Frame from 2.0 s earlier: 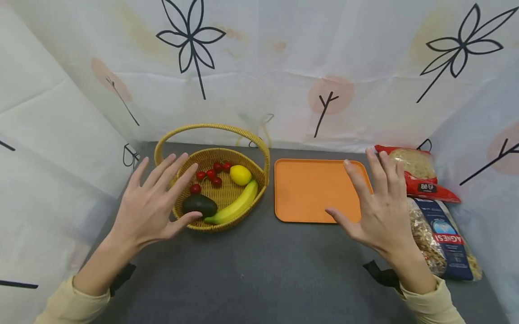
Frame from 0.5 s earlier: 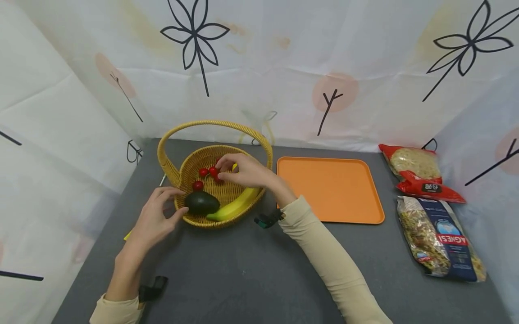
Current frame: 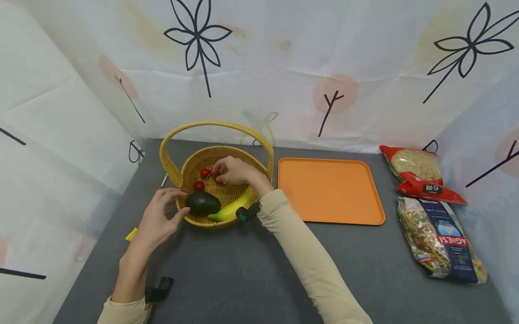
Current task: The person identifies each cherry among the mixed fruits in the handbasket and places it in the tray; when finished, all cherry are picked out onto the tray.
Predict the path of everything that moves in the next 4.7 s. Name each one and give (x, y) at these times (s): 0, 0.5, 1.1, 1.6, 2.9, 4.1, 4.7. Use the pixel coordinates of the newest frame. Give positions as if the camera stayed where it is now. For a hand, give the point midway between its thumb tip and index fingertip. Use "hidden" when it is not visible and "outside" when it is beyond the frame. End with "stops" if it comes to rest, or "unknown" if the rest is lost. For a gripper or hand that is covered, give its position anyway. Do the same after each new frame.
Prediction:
red cherry: (219, 182) (217, 184) (218, 180) (256, 188) (287, 165) hidden (287, 167)
right hand: (212, 178) (213, 185) (211, 182) (253, 189) (285, 166) (275, 174) (216, 178)

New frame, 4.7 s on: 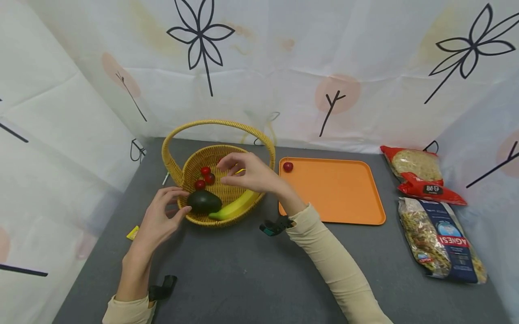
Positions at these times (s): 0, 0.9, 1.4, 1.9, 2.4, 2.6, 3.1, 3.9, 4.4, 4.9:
red cherry: (209, 179) (209, 181) (216, 177) (238, 180) (299, 158) (306, 161) (305, 167) stops
right hand: (218, 177) (204, 183) (210, 178) (233, 183) (295, 161) (302, 162) (302, 167) (301, 161) (277, 172) (223, 179)

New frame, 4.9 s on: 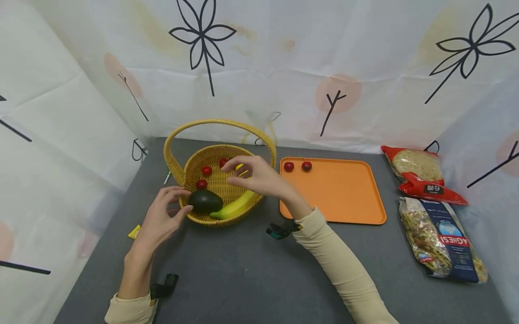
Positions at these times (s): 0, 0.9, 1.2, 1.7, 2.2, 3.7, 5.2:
red cherry: (201, 184) (200, 186) (202, 184) (212, 172) (242, 177) (325, 168) (325, 167)
right hand: (224, 178) (196, 181) (199, 183) (206, 174) (239, 182) (321, 166) (226, 176)

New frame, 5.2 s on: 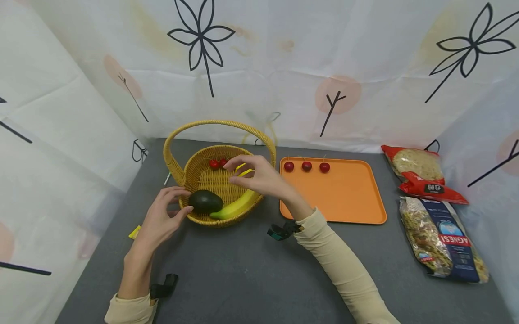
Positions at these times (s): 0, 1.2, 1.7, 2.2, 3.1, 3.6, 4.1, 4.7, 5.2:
red cherry: (214, 165) (214, 169) (212, 167) (243, 181) (290, 188) stops
right hand: (226, 176) (207, 174) (205, 170) (240, 185) (288, 190) (288, 191) (289, 184) (237, 181) (213, 163)

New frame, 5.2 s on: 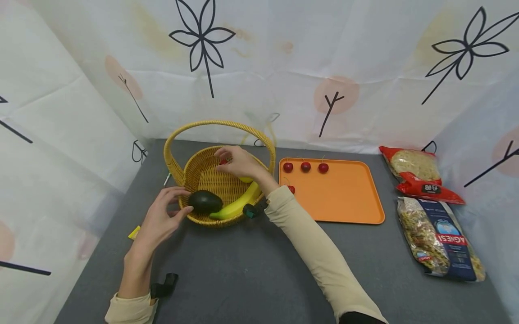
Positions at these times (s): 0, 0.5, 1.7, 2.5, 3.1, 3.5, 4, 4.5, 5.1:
red cherry: (223, 163) (219, 167) (253, 185) (305, 187) stops
right hand: (213, 163) (210, 169) (249, 190) (303, 188) (305, 189) (301, 184) (251, 188) (219, 169) (220, 165)

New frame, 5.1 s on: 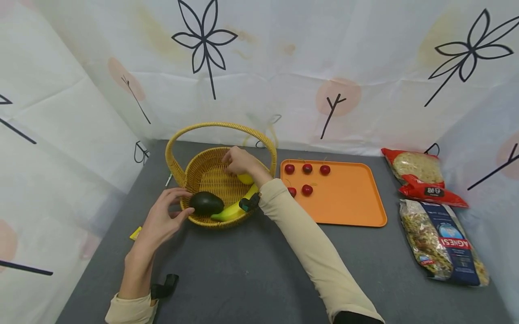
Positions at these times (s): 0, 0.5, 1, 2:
red cherry: hidden hidden (228, 174) (254, 181)
right hand: (222, 166) (224, 173) (225, 174) (252, 185)

